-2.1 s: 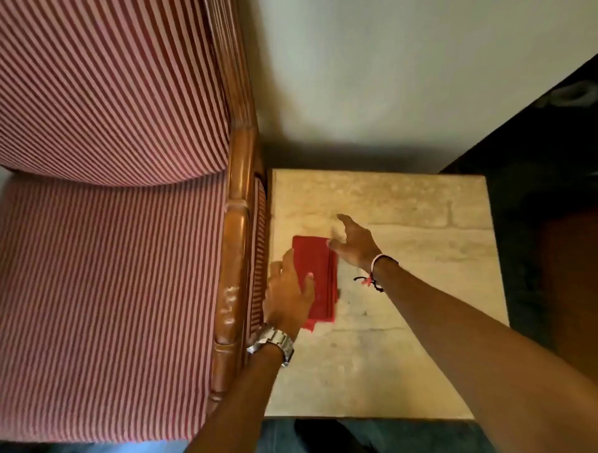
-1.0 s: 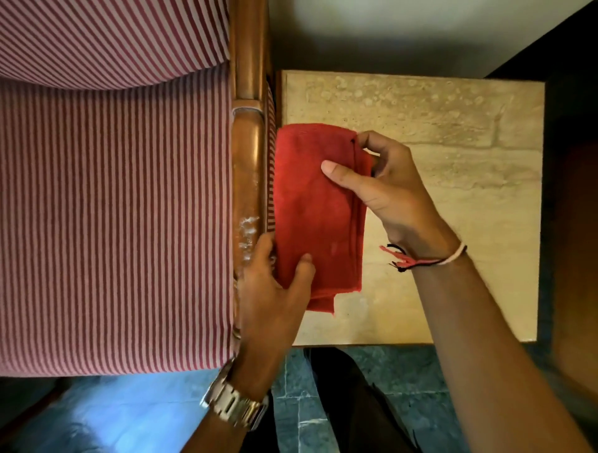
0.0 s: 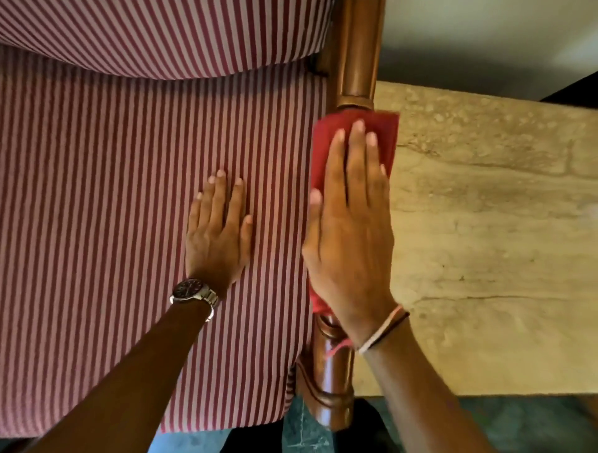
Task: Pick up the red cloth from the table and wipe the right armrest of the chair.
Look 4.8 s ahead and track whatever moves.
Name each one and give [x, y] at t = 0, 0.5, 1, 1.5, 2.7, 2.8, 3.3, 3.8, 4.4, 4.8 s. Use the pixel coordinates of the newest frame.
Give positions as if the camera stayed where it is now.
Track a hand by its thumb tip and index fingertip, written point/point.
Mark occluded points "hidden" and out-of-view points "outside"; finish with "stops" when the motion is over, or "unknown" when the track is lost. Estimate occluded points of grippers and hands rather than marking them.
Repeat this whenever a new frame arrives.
folded red cloth: [350, 210] [348, 184] [349, 170] [348, 174] [349, 290] [352, 261] [352, 251] [350, 240] [347, 280] [346, 236]
left hand: [245, 215]/[231, 183] [245, 215]/[230, 179] [250, 219]/[231, 181] [252, 223]/[235, 183] [254, 223]/[235, 184] [255, 224]/[236, 186] [252, 224]/[233, 185] [250, 225]/[232, 185] [247, 236]/[275, 238] [346, 263]/[324, 259]
right hand: [323, 190]/[348, 138] [326, 167]/[354, 113] [326, 152]/[354, 97] [325, 156]/[351, 98] [316, 277]/[337, 226] [318, 243]/[338, 188] [315, 233]/[334, 180] [315, 221]/[335, 167] [389, 235]/[433, 192] [379, 146]/[369, 147]

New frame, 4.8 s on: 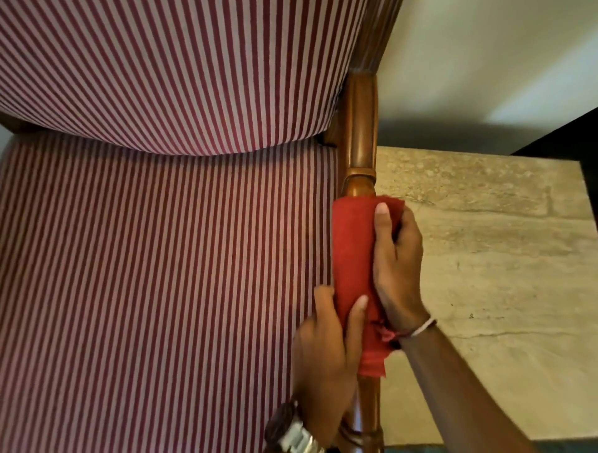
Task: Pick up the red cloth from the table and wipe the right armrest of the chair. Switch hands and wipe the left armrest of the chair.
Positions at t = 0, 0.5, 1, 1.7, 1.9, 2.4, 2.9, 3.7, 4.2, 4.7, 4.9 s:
folded red cloth: [364, 280] [235, 268] outside outside outside outside outside outside outside outside outside
left hand: [369, 304]/[346, 301] [214, 293]/[207, 300] outside outside outside outside outside outside outside outside outside
right hand: [385, 205]/[375, 205] [270, 179]/[273, 174] outside [42, 295]/[63, 253] [48, 293]/[67, 252] stops

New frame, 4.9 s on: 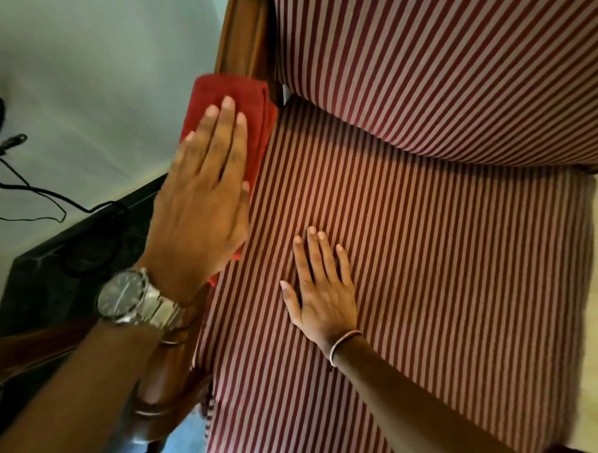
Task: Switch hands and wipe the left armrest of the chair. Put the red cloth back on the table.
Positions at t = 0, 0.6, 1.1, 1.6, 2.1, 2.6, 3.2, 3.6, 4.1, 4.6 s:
folded red cloth: [215, 176] [206, 193] [207, 203] [206, 219] [206, 211] [201, 217] [302, 263] outside outside outside
left hand: [242, 181]/[231, 120] [236, 205]/[219, 145] [237, 213]/[220, 153] [237, 227]/[223, 170] [232, 223]/[221, 166] [174, 274]/[158, 249] [253, 351]/[228, 340] outside outside outside
right hand: [286, 278]/[302, 239] [286, 280]/[302, 240] [286, 280]/[300, 240] [286, 280]/[302, 241] [269, 273]/[296, 238] [227, 154]/[238, 140] [353, 174]/[352, 157] outside outside outside

